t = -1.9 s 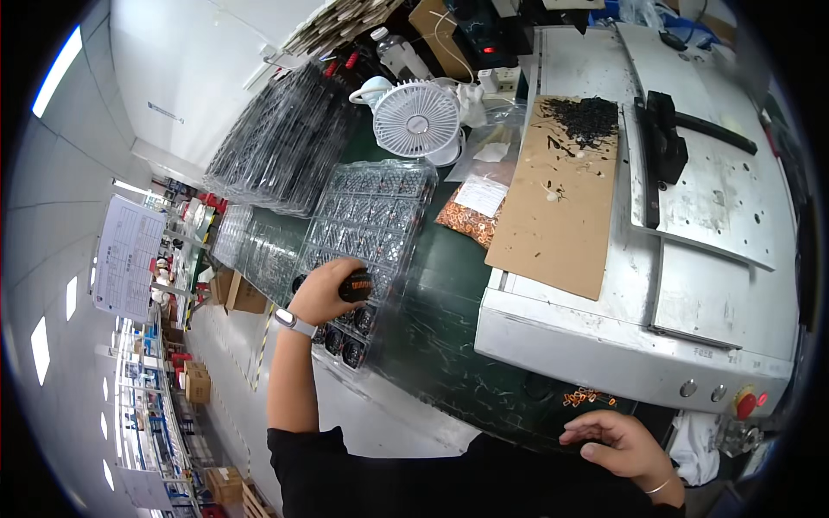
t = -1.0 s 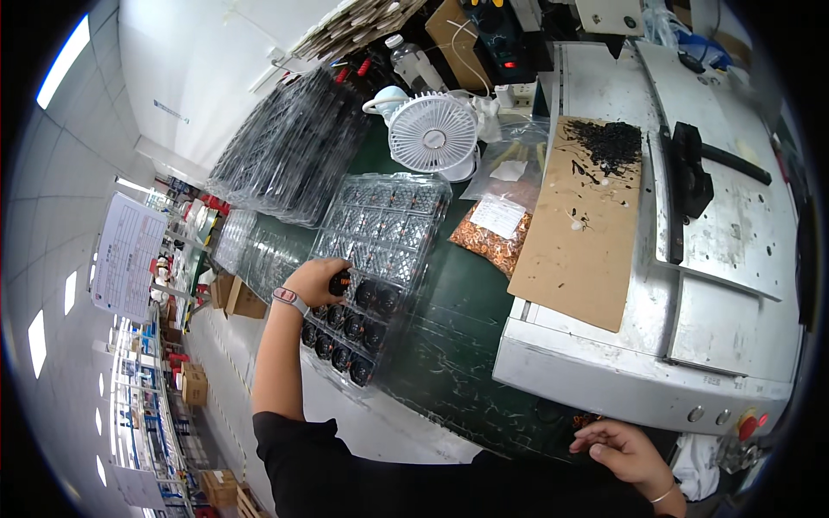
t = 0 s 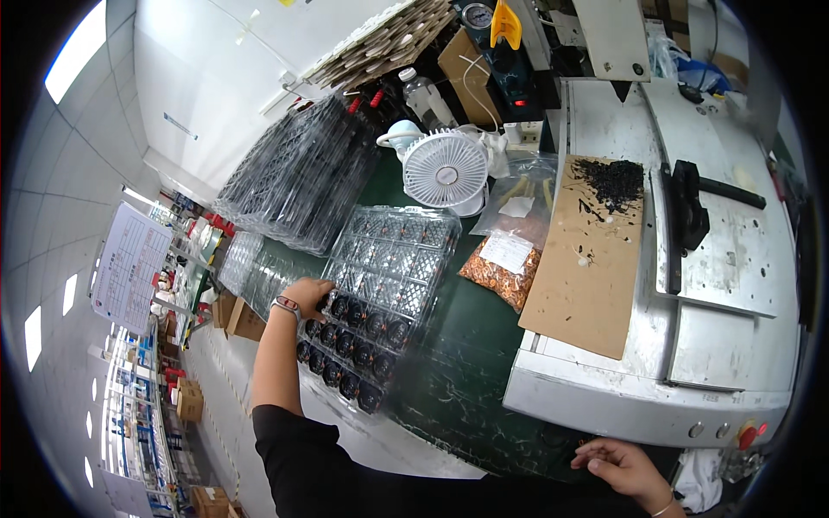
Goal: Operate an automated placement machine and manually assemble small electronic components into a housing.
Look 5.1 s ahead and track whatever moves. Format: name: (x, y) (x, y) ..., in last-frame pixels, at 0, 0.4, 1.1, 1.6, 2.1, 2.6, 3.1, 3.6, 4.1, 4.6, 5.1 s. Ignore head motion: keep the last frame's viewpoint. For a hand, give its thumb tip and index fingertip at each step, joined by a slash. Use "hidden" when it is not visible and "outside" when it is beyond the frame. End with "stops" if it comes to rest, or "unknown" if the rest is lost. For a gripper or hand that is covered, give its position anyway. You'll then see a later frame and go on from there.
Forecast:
left hand: (322, 321)/(334, 287) (305, 313)/(319, 276) (649, 397)/(678, 403) (645, 192)/(618, 126) (686, 246)/(687, 178) (677, 241)/(684, 180) (669, 244)/(683, 185) (666, 250)/(684, 197) (679, 246)/(694, 201) (696, 257)/(706, 213) (693, 260)/(707, 221)
right hand: (590, 465)/(580, 453) (588, 465)/(579, 452) (684, 517)/(700, 499) unknown

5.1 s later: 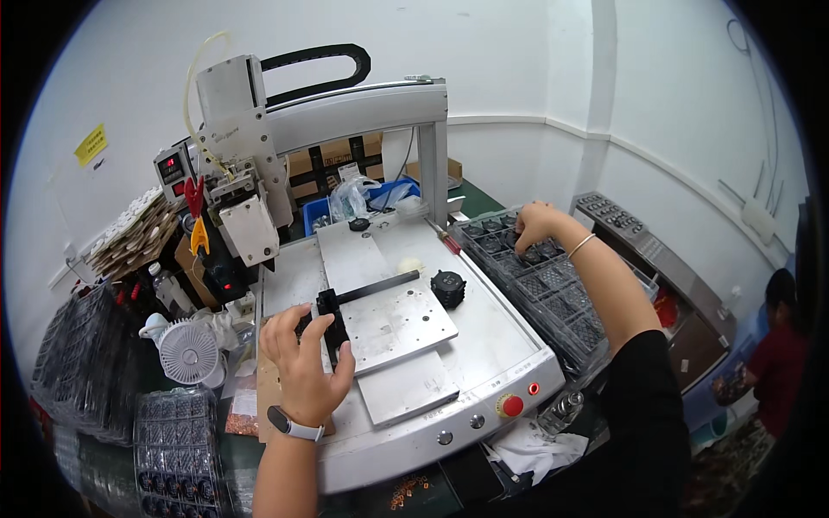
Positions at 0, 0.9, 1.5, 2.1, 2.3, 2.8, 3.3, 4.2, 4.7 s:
stack of black round housings: (521, 243) (546, 232) (559, 235) (573, 231) (578, 216) (572, 228) (575, 229) (497, 363) (489, 335)
left hand: (340, 348)/(328, 322) (330, 353)/(323, 329) (325, 354)/(318, 331) (322, 358)/(315, 334) (334, 355)/(328, 333) (351, 360)/(346, 340) (352, 361)/(347, 341) (381, 372)/(382, 354) (384, 372)/(384, 357)
right hand: (520, 256)/(524, 240) (552, 252)/(558, 236) (563, 253)/(565, 231) (580, 248)/(579, 234) (580, 232)/(586, 215) (579, 244)/(581, 227) (581, 245)/(584, 229) (513, 390)/(507, 349) (499, 352)/(516, 330)

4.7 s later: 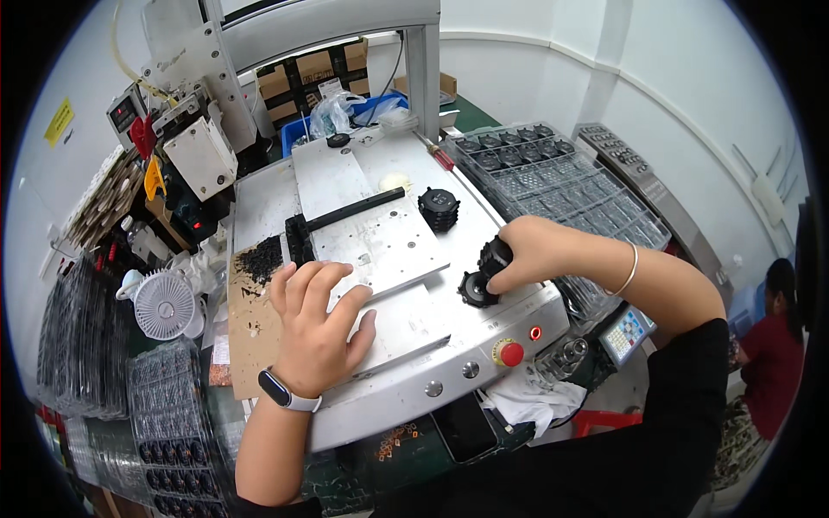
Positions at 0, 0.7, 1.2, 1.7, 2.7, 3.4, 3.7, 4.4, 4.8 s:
stack of black round housings: (488, 269) (477, 254) (469, 234) stops
stack of black round housings: hidden hidden hidden hidden (507, 148) (529, 145) (524, 144) (558, 131) (566, 138)
right hand: (499, 288)/(519, 263) (493, 272)/(490, 244) (484, 258)/(488, 227) (494, 170)/(498, 160) (513, 167)/(523, 155) (535, 160)/(542, 149) (532, 164)/(540, 152) (562, 146)/(565, 136) (570, 153)/(574, 138)

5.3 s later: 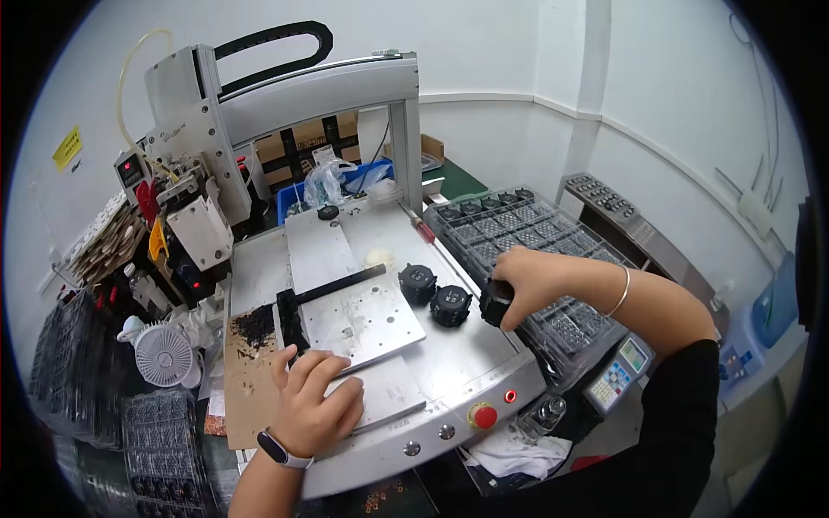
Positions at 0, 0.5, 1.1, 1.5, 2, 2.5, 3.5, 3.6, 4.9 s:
stack of black round housings: (496, 302) (434, 227) (418, 248) stops
stack of black round housings: hidden hidden hidden (444, 214) (465, 200) (481, 206) (513, 192) (515, 192) (508, 148)
right hand: (508, 327)/(513, 295) (450, 253)/(458, 228) (442, 214)/(448, 198) (451, 227)/(456, 208) (472, 213)/(478, 198) (488, 218)/(492, 205) (517, 206)/(522, 195) (517, 205)/(523, 195) (504, 155)/(507, 138)

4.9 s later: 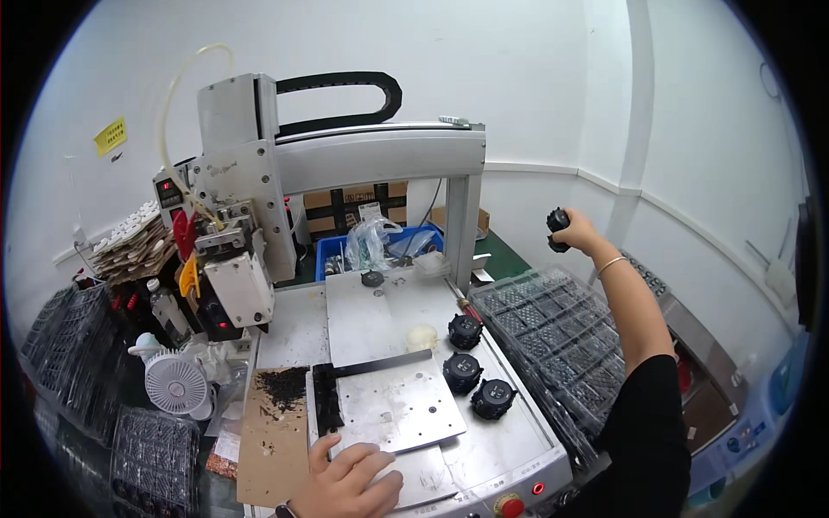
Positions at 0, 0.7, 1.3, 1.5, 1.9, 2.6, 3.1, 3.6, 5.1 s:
stack of black round housings: (461, 373) (461, 373) (461, 373) (461, 373) (461, 373) (465, 370) (462, 353) (477, 349) (480, 350)
stack of black round housings: (558, 229) (351, 425) (345, 435) (353, 441) (529, 383) (519, 416) stops
left hand: (392, 484)/(395, 477) (305, 395)/(369, 395) (312, 405)/(364, 403) (315, 408)/(373, 403) (281, 403)/(348, 397) (267, 399)/(325, 393) (265, 402)/(323, 396) (268, 402)/(324, 394) (207, 384)/(241, 374)
right hand: (555, 237)/(558, 218) (374, 453)/(338, 405) (356, 458)/(334, 409) (358, 468)/(335, 421) (526, 409)/(527, 371) (474, 374)/(491, 344) (466, 373)/(475, 357) (475, 357)/(493, 341) (512, 386)/(525, 349)

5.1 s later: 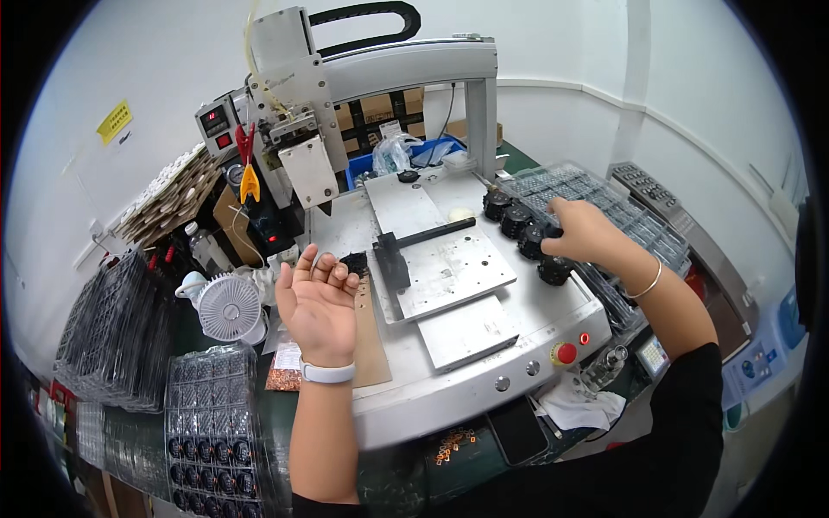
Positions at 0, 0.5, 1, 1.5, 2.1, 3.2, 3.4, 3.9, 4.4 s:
cardboard sheet with black scraps: (364, 324) (364, 324) (364, 324) (364, 324) hidden (344, 294) (342, 294) (340, 294) (334, 300)
left hand: (282, 265)/(314, 249) (311, 260)/(338, 255) (310, 259)/(340, 253) (310, 262)/(339, 258) (350, 260)/(345, 256) (363, 285)/(314, 276) (363, 284)/(312, 276) (364, 280)/(313, 275) (359, 284)/(311, 285)
right hand: (549, 244)/(555, 214) (389, 221)/(394, 214) (386, 240)/(386, 228) (399, 247)/(398, 246) (512, 405)/(501, 371) (498, 420)/(504, 386) stops

